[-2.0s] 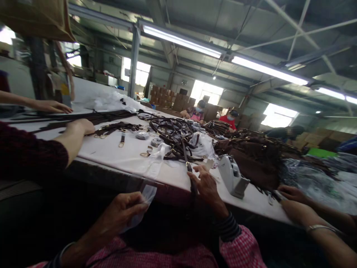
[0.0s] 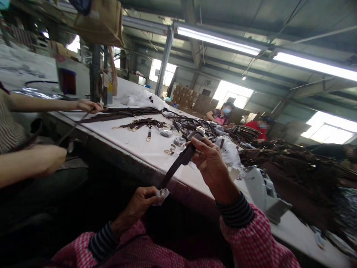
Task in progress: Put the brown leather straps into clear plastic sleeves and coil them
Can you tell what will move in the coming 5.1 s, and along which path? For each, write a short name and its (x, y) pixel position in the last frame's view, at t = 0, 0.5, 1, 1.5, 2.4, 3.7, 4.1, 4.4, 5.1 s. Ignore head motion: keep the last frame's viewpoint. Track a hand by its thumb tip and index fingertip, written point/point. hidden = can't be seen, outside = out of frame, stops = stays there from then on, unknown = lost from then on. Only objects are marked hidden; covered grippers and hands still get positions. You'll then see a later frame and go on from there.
brown leather strap with metal clasps: (182, 159) (183, 159) (187, 169) (184, 165) (184, 165) (177, 171) (177, 173) (180, 175) (184, 171)
clear plastic sleeve: (161, 197) (160, 195) (158, 204) (160, 201) (162, 192) (156, 208) (154, 206) (154, 208) (162, 200)
left hand: (164, 197)/(161, 202) (166, 197)/(166, 194) (163, 201)/(159, 211) (172, 185)/(169, 195) (178, 192)/(179, 178) (169, 206)/(168, 181) (169, 200)/(167, 182) (171, 202)/(172, 186) (186, 187)/(181, 185)
right hand: (191, 139)/(195, 141) (195, 141)/(199, 144) (200, 147)/(204, 146) (189, 154)/(191, 153) (187, 158)/(189, 156) (178, 161)/(182, 161) (177, 168)/(179, 164) (175, 179)/(174, 174) (192, 163)/(187, 162)

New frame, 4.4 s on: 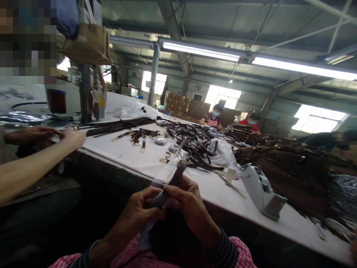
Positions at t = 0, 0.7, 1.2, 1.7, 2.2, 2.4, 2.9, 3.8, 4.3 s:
brown leather strap with metal clasps: (173, 183) (175, 178) (187, 183) (184, 190) (179, 181) (176, 164) (167, 161) (143, 144) (133, 134)
clear plastic sleeve: (150, 221) (155, 211) (164, 207) (159, 213) (155, 202) (142, 203) (121, 217) (108, 187) (107, 181)
left hand: (166, 212)/(167, 195) (178, 194)/(174, 193) (170, 219)/(163, 221) (166, 233)/(158, 232) (175, 205)/(162, 209) (170, 196)/(161, 200) (170, 180)/(159, 200) (139, 145)/(133, 148) (133, 131)/(131, 133)
right hand: (167, 188)/(166, 183) (181, 169)/(177, 169) (193, 176)/(192, 172) (191, 184)/(188, 182) (180, 174)/(174, 177) (181, 153)/(177, 153) (159, 172)/(156, 170) (171, 117)/(152, 117) (154, 103)/(126, 112)

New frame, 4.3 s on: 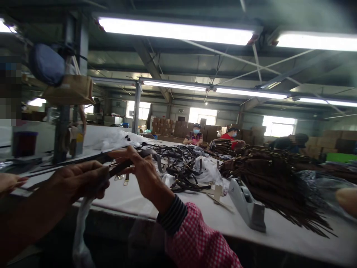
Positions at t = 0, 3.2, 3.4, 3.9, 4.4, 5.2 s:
brown leather strap with metal clasps: (112, 171) (138, 150) (142, 156) (127, 172) (155, 233) (149, 245)
clear plastic sleeve: (81, 227) (132, 174) (137, 177) (122, 192) (148, 243) (143, 251)
left hand: (113, 168)/(111, 169) (166, 84)/(161, 83) (165, 94)/(162, 94) (151, 95)/(147, 86) (130, 201)/(148, 184) (147, 216)/(133, 235)
right hand: (129, 144)/(105, 153) (156, 44)/(139, 63) (153, 54)/(133, 73) (149, 107)/(141, 114) (152, 186)/(165, 193) (151, 210)/(160, 217)

